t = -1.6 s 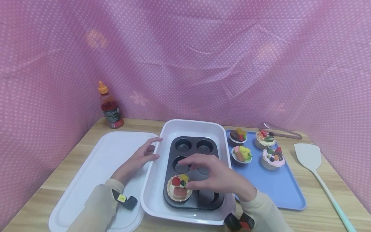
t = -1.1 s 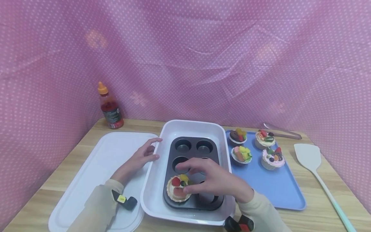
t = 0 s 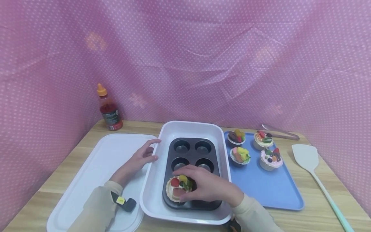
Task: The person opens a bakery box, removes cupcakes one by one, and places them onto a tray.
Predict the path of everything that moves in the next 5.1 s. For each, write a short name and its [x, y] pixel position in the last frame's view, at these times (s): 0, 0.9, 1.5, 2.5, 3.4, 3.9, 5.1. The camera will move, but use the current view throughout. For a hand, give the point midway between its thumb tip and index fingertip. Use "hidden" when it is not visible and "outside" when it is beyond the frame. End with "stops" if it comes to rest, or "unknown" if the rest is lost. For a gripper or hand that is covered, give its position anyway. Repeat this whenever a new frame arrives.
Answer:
right hand: [173, 186] [172, 189] [172, 188] [173, 184] [174, 179] [175, 176] [176, 177]

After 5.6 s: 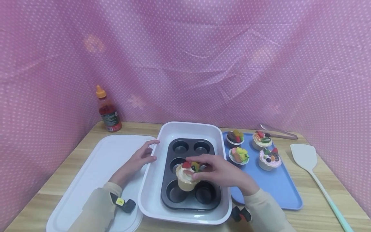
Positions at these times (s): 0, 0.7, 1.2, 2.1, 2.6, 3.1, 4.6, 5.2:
cream cupcake with fruit topping in a tan cup: [188, 176] [208, 164] [232, 158] [240, 165] [244, 172] [245, 177] [246, 182] [246, 182]
right hand: [186, 168] [207, 158] [229, 154] [238, 163] [242, 169] [242, 174] [242, 179] [243, 178]

